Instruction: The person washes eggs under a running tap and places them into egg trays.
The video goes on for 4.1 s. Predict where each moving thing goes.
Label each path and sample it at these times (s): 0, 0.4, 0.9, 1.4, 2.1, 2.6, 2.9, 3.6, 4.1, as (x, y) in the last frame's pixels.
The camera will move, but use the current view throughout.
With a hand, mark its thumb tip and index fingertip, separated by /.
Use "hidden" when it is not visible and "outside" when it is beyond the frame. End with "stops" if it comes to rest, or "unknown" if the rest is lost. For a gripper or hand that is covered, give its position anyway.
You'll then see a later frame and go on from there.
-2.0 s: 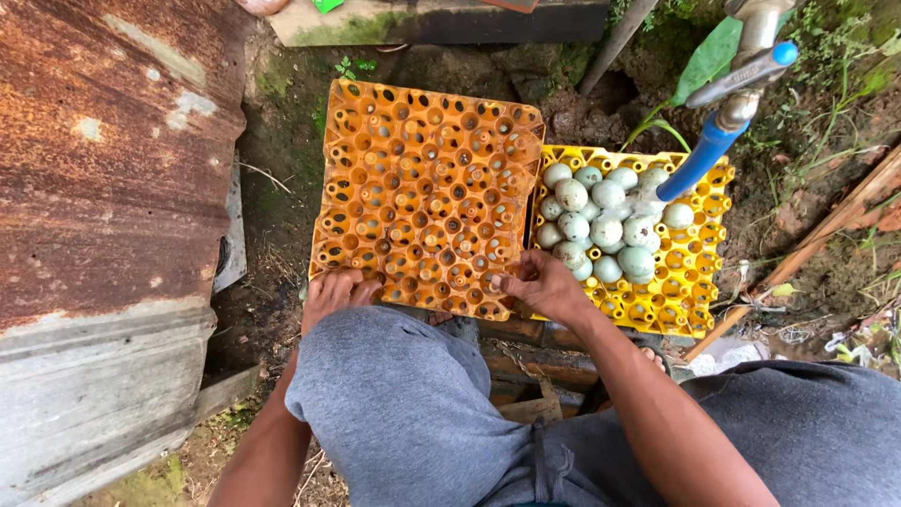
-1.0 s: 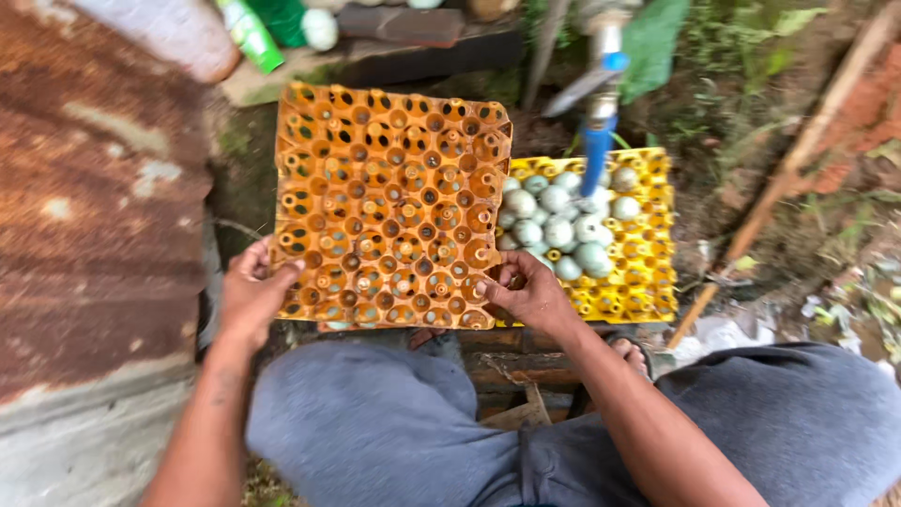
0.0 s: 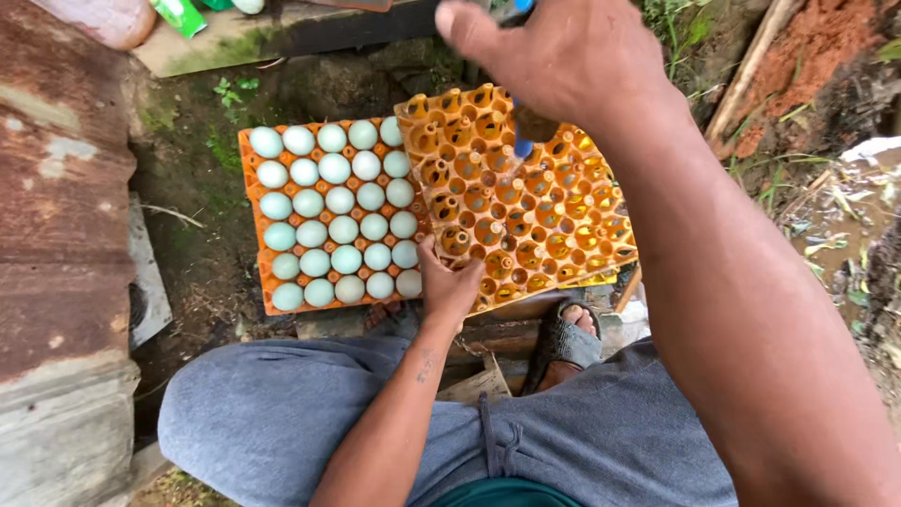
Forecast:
empty orange plastic egg tray: (514, 197) (523, 181) (494, 129) (530, 127) (505, 125) (517, 137) (521, 137) (510, 127) (488, 166)
brown scrubbing pad: (535, 124) (549, 126) (567, 186) (541, 189) (517, 196) hidden hidden hidden hidden
left hand: (478, 258)/(434, 233) (488, 243)/(452, 225) (484, 226)/(447, 204) (521, 212)/(473, 208) (498, 192)/(479, 172) (472, 159)/(484, 173) (480, 161)/(495, 181) (470, 152)/(475, 154) (451, 198)/(442, 188)
right hand: (445, 12)/outside (523, 77)/(571, 71) (554, 158)/(561, 128) (537, 206)/(541, 179) (521, 199)/(512, 199) (510, 217)/(502, 224) (504, 213)/(499, 213) (512, 246)/(501, 242) (549, 214)/(531, 215)

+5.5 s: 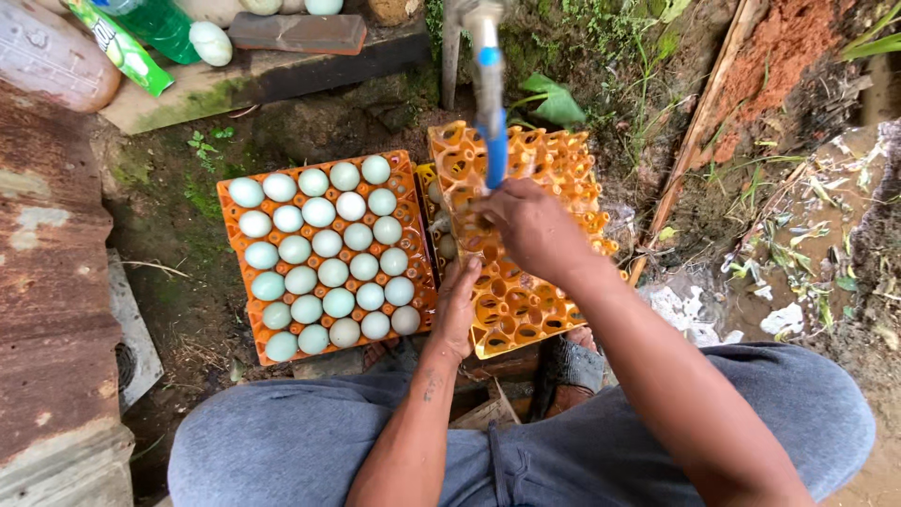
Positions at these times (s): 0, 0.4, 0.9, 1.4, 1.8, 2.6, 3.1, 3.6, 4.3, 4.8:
empty orange plastic egg tray: (527, 232) (525, 232) (536, 233) (538, 250) (535, 254) (510, 257) (512, 269) (517, 274) (531, 278) (510, 262)
brown scrubbing pad: (483, 218) (479, 215) (476, 212) hidden hidden hidden hidden hidden hidden (569, 146)
left hand: (476, 262)/(485, 255) (482, 263)/(476, 246) (488, 263)/(478, 238) (486, 288)/(472, 262) (493, 244)/(488, 235) (469, 263)/(459, 253) (465, 269)/(455, 256) (485, 277)/(450, 266) (487, 284)/(483, 264) (468, 281)/(451, 257)
right hand: (483, 217)/(477, 218) (472, 231)/(452, 226) (478, 238)/(470, 216) (528, 231)/(514, 222) (496, 245)/(484, 238) (528, 247)/(514, 245) (572, 217)/(568, 215) (511, 243)/(505, 232) (511, 203)/(500, 198) (585, 158)/(567, 144)

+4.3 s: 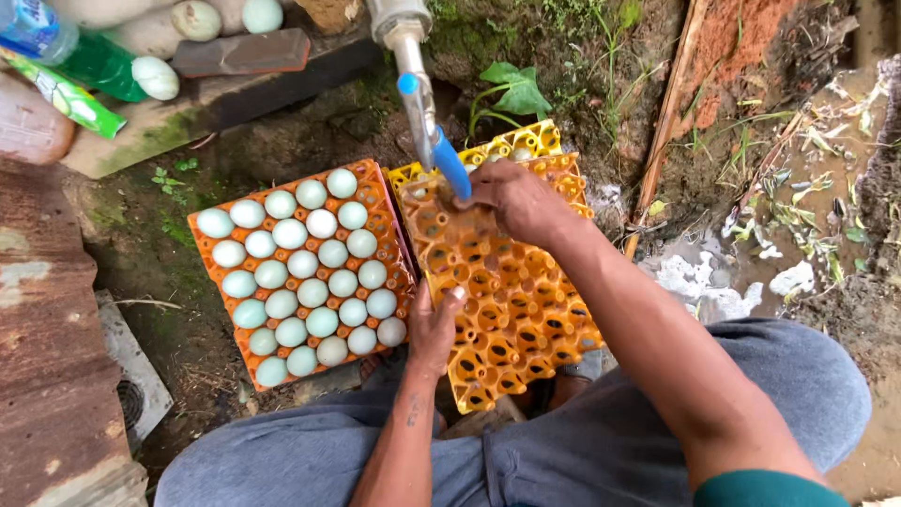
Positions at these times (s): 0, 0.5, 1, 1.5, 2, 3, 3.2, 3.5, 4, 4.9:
empty orange plastic egg tray: (504, 279) (480, 266) (478, 236) (454, 223) (431, 204) (449, 193) (435, 175) (436, 178) (442, 185) (432, 245)
brown scrubbing pad: hidden (527, 140) (533, 161) (516, 156) (487, 234) hidden hidden hidden hidden (515, 196)
left hand: (458, 291)/(456, 269) (438, 290)/(421, 266) (434, 284)/(412, 264) (425, 266)/(396, 248) (419, 241)/(392, 231) (430, 239)/(404, 228) (426, 226)/(396, 215) (425, 233)/(400, 222) (420, 234)/(394, 223) (389, 289)/(369, 273)
right hand: (472, 206)/(461, 203) (546, 150)/(525, 138) (529, 177)/(539, 163) (509, 175)/(506, 172) (492, 245)/(487, 248) (499, 243)/(500, 247) (461, 273)/(458, 272) (521, 241)/(509, 232) (511, 255)/(508, 240) (515, 201)/(513, 192)

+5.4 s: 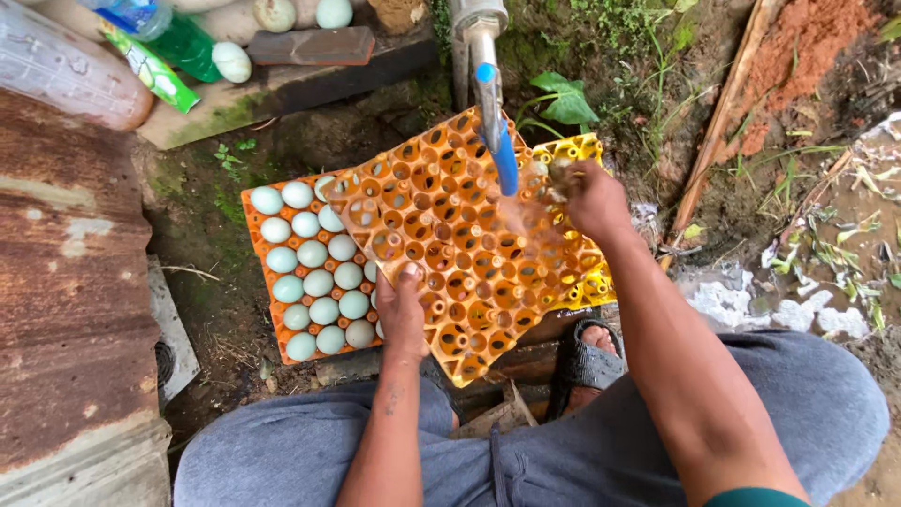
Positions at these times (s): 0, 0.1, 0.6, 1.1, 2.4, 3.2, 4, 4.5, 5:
empty orange plastic egg tray: (453, 242) (445, 239) (497, 222) (532, 238) (529, 252) (260, 236) (338, 263) (329, 261) (330, 274)
brown scrubbing pad: (566, 180) (577, 190) (607, 186) hidden hidden (514, 254) (509, 262) (501, 267) (439, 312)
left hand: (410, 272)/(390, 255) (392, 263)/(379, 246) (431, 241)/(428, 227) (480, 246)/(481, 236) (476, 252)/(471, 238) (153, 266)/(149, 235) (240, 284)/(253, 273) (237, 281)/(230, 273) (248, 287)/(240, 282)
right hand: (561, 187)/(560, 178) (584, 188)/(586, 178) (615, 182)/(614, 165) (514, 240)/(516, 218) (497, 224)/(489, 212) (510, 226)/(507, 223) (496, 240)/(496, 236) (482, 246)/(483, 242) (409, 286)/(416, 285)

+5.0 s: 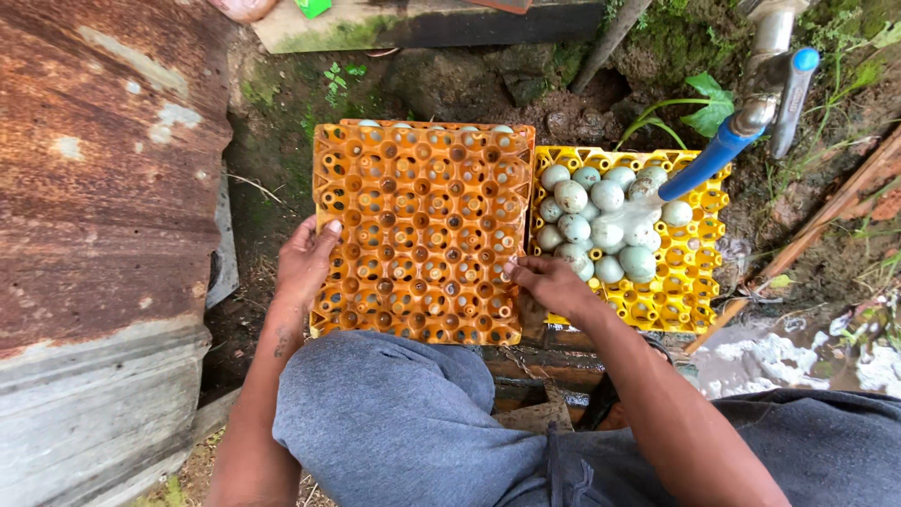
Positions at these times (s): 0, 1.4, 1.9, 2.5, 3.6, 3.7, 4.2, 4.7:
empty orange plastic egg tray: (420, 234) (370, 200) (423, 216) (431, 218) stops
brown scrubbing pad: (531, 304) (607, 237) (593, 225) (597, 229) (627, 212) (637, 215) (620, 230) (617, 222)
metal tap lever with blue cap: (791, 103) (791, 103) (791, 103) (791, 103) (791, 103) (791, 103) (791, 103) (803, 80)
left hand: (334, 225)/(322, 217) (365, 290)/(377, 297) (376, 319)/(378, 317) (410, 277)/(381, 234) (564, 219)/(572, 175) (604, 235)/(619, 189) (783, 112)/(770, 28) (798, 99)/(823, 28)
right hand: (509, 270)/(510, 270) (620, 197)/(612, 201) (608, 195)/(605, 207) (611, 201)/(610, 209) (629, 193)/(646, 185) (647, 200)/(662, 186) (629, 218)/(635, 210) (627, 217)/(634, 208)

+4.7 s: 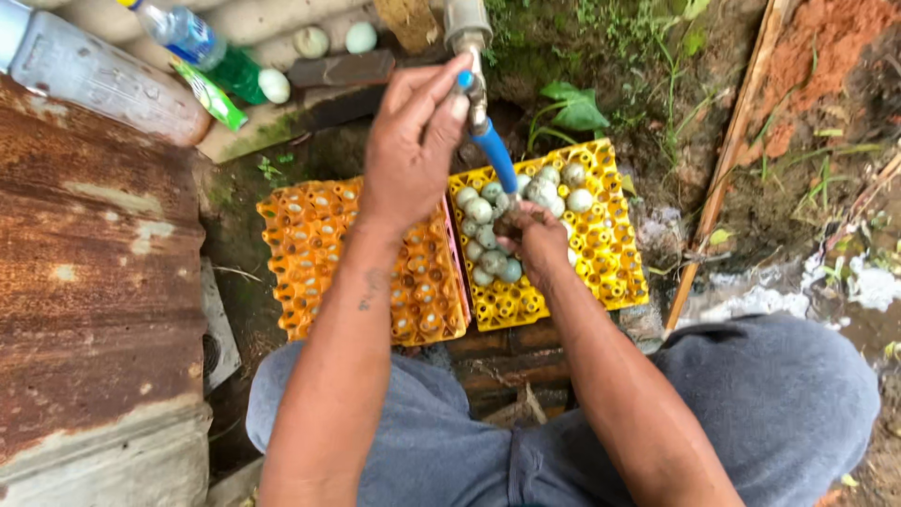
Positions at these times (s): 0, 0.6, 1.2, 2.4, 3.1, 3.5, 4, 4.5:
brown scrubbing pad: (510, 223) (512, 229) (510, 236) (513, 235) (516, 235) (515, 234) (521, 237) (524, 238)
left hand: (459, 104)/(462, 56) (447, 104)/(476, 77) (463, 95)/(474, 69) (476, 99)/(462, 75) (480, 99)/(461, 81) (479, 99)/(459, 74) stops

